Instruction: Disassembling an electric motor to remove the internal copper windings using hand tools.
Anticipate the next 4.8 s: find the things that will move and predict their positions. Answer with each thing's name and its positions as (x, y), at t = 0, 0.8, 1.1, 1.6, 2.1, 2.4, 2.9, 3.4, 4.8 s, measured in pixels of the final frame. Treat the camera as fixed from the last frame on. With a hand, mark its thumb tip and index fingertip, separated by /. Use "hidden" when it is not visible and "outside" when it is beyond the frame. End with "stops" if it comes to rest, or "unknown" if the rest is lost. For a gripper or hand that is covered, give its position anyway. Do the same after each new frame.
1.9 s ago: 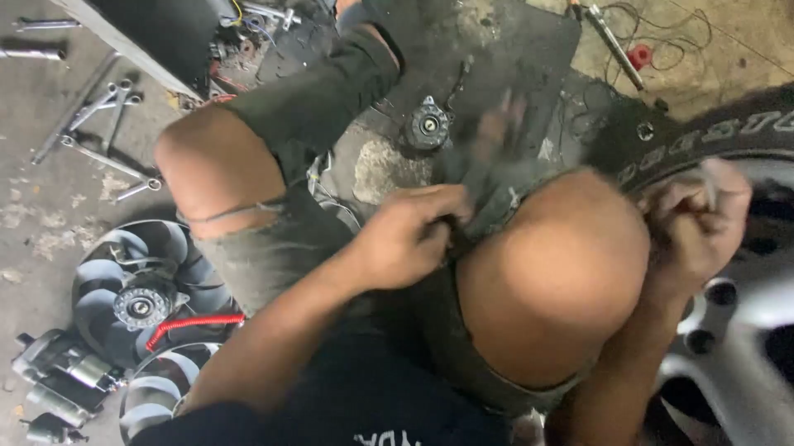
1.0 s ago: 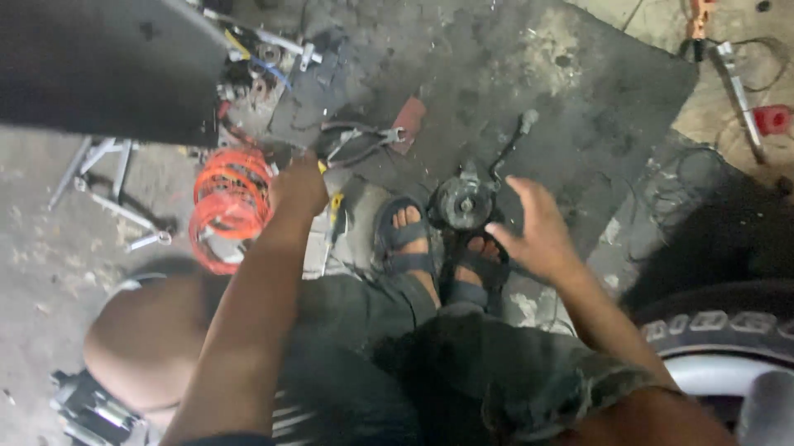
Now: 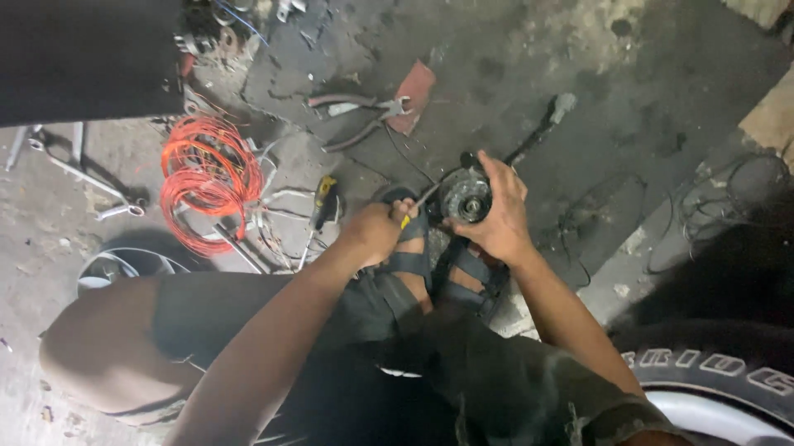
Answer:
yellow-handled flathead screwdriver: (411, 213) (413, 217) (417, 218) (425, 216) (434, 211) (378, 225) (415, 259) (470, 281) (452, 230)
round metal motor housing with copper windings: (468, 199) (463, 201) (464, 201) (461, 200) (468, 207) (455, 227) (493, 233) (545, 251) (483, 203)
left hand: (397, 204)/(395, 231) (404, 207)/(398, 236) (411, 218)/(405, 219) (426, 227)/(408, 219) (426, 220)/(411, 214) (382, 233)/(364, 233) (415, 278)/(399, 269) (469, 291)/(453, 275) (459, 238)/(454, 243)
right hand: (444, 225)/(479, 152) (442, 229)/(471, 164) (444, 230)/(472, 166) (443, 229)/(472, 168) (449, 223)/(479, 166) (449, 239)/(461, 180) (469, 238)/(514, 188) (508, 256)/(579, 213) (502, 178)/(496, 168)

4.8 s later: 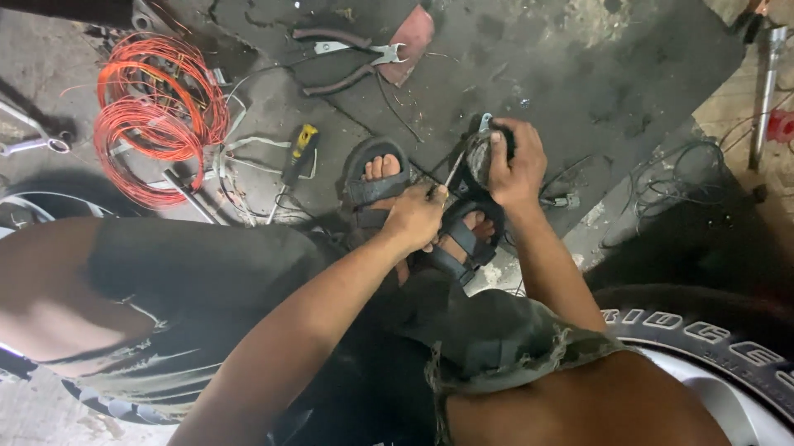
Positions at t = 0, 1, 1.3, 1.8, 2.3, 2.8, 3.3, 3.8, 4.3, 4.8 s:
yellow-handled flathead screwdriver: (445, 185) (455, 177) (455, 177) (455, 172) (453, 175) (453, 174) (448, 174) (440, 235) (447, 232) (453, 212)
round metal motor housing with copper windings: (488, 154) (497, 151) (495, 151) (496, 152) (495, 152) (495, 153) (484, 155) (502, 210) (502, 206) (533, 133)
left hand: (454, 192)/(443, 200) (452, 182)/(443, 194) (455, 186)/(441, 194) (454, 192)/(440, 184) (450, 180)/(439, 186) (454, 188)/(440, 185) (442, 184)/(429, 191) (432, 248)/(424, 234) (440, 245)/(433, 235) (447, 224)/(441, 214)
right hand: (501, 134)/(495, 124) (509, 129)/(506, 124) (510, 130)/(507, 126) (508, 131)/(508, 131) (511, 131)/(505, 127) (515, 133)/(513, 131) (454, 174)/(503, 138) (462, 214)/(543, 190) (463, 215)/(531, 190) (505, 140)/(565, 103)

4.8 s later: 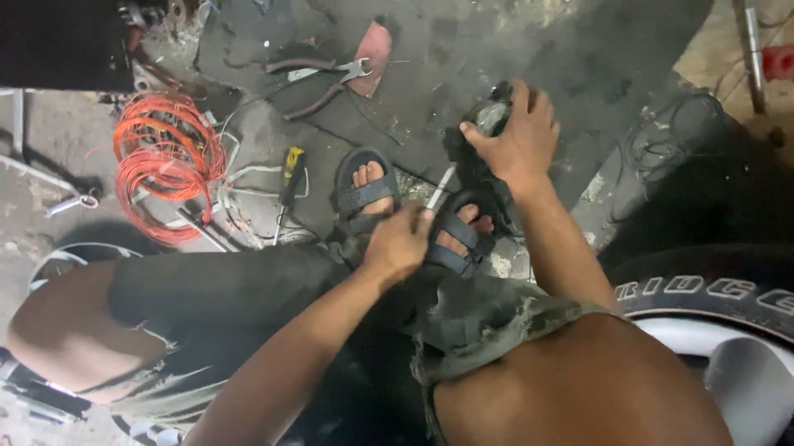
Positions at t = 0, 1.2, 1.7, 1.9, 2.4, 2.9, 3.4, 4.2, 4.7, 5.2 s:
yellow-handled flathead screwdriver: (431, 207) (498, 166) (482, 154) (481, 155) (484, 131) (484, 146) (487, 143) (483, 137) (481, 137) (457, 168)
round metal motor housing with copper windings: (493, 118) (535, 120) (519, 107) (518, 104) (522, 109) stops
left hand: (425, 219)/(421, 212) (492, 177)/(489, 186) (477, 159)/(485, 177) (479, 163)/(484, 172) (489, 148)/(478, 154) (480, 156)/(477, 161) (485, 149)/(480, 154) (480, 147)/(471, 153) (481, 151)/(470, 152) (460, 186)/(448, 191)
right hand: (468, 130)/(517, 84) (559, 103)/(564, 92) (512, 88)/(541, 89) (506, 92)/(534, 74) (527, 91)/(542, 101) (532, 88)/(543, 99) stops

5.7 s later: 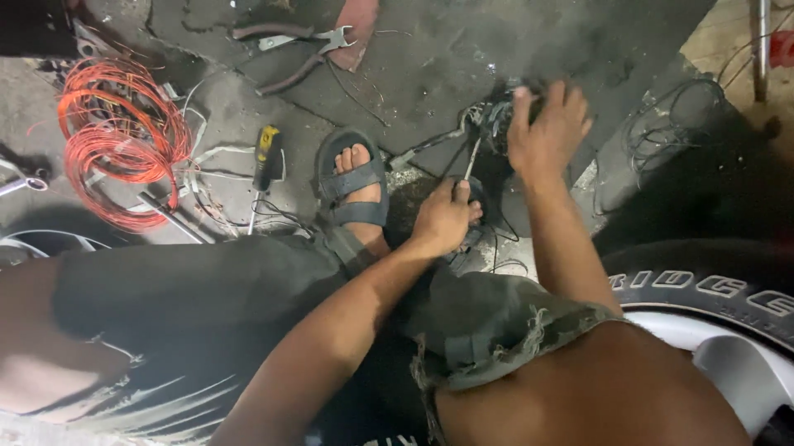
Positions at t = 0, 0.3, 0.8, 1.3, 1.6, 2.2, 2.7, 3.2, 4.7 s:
yellow-handled flathead screwdriver: (468, 176) (467, 175) (459, 158) (464, 163) (456, 177) (454, 184) (478, 173) (483, 168) (477, 170)
round metal motor housing with copper windings: (509, 118) (505, 119) (503, 137) (511, 161) (511, 160) (509, 165) stops
left hand: (463, 186)/(468, 198) (460, 181)/(469, 194) (465, 178)/(459, 189) (466, 173)/(442, 188) (438, 201)/(440, 204) (475, 167)/(465, 196) (483, 179)/(468, 186) (473, 190)/(459, 181) (489, 180)/(472, 176)
right hand: (519, 95)/(534, 85) (501, 111)/(514, 88) (516, 129)/(528, 120) (515, 141)/(525, 138) (518, 143)/(526, 135) (516, 145)/(528, 140) (528, 148)/(537, 150) (533, 147)/(539, 152) (535, 150)/(542, 151)

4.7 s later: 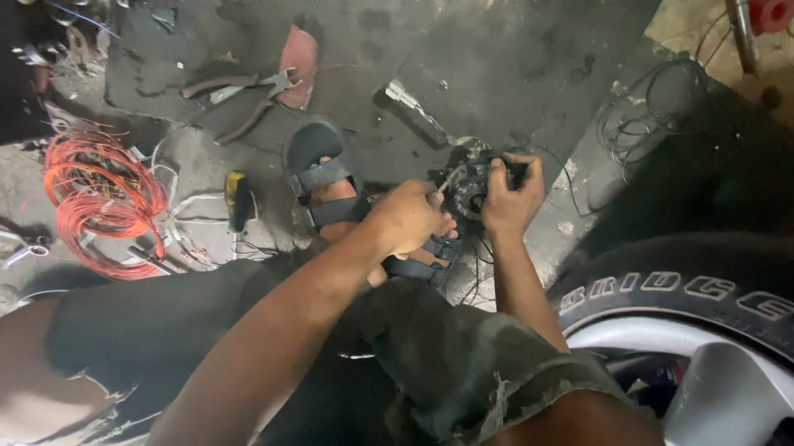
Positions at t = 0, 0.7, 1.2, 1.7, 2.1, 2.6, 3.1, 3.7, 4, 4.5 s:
yellow-handled flathead screwdriver: (439, 192) (437, 194) (423, 190) (408, 197) (398, 197) (399, 198) (428, 210) (400, 146) (421, 207) (358, 144)
round metal motor housing with copper windings: (481, 183) (477, 181) (485, 161) (484, 172) (487, 180) (477, 179) (463, 169) (455, 174) (462, 182) (514, 185)
left hand: (450, 202)/(438, 197) (445, 220)/(431, 216) (432, 220)/(419, 209) (411, 209)/(404, 192) (402, 211)/(398, 191) (407, 215)/(394, 186) (455, 195)/(453, 165) (405, 160)/(395, 126) (440, 189)/(429, 155) (382, 151)/(368, 131)
right hand: (499, 162)/(508, 161) (495, 160)/(504, 161) (515, 155)/(531, 147) (494, 227)/(472, 147) (464, 218)/(504, 145) (449, 213)/(519, 137) (436, 206)/(478, 136) (428, 205)/(480, 142) (427, 210)/(485, 152) (486, 208)/(547, 166)

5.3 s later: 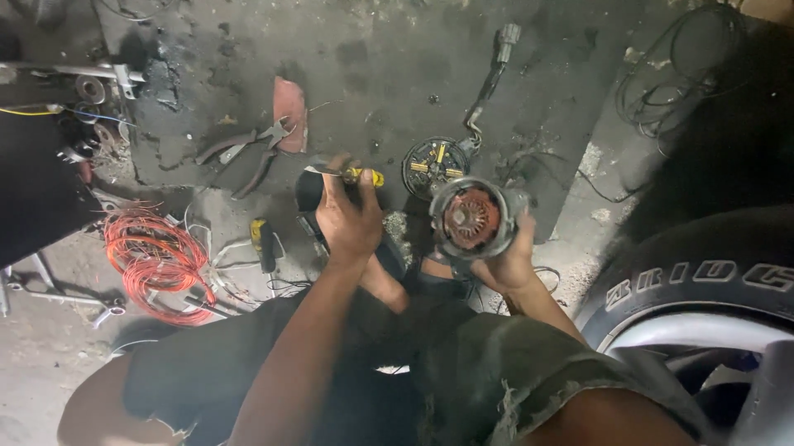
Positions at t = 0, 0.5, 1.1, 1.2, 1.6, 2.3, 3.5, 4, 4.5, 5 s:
yellow-handled flathead screwdriver: (347, 175) (343, 156) (343, 271) (285, 285) hidden hidden hidden hidden hidden hidden
round metal motor housing with copper windings: (473, 218) (509, 177) hidden hidden hidden (754, 378) outside (720, 378) (709, 374) (718, 376)
left hand: (368, 170)/(341, 155) (372, 155)/(328, 143) (364, 284)/(362, 235) (311, 322)/(289, 255) unknown
right hand: (538, 205)/(470, 186) (591, 184)/(476, 167) unknown

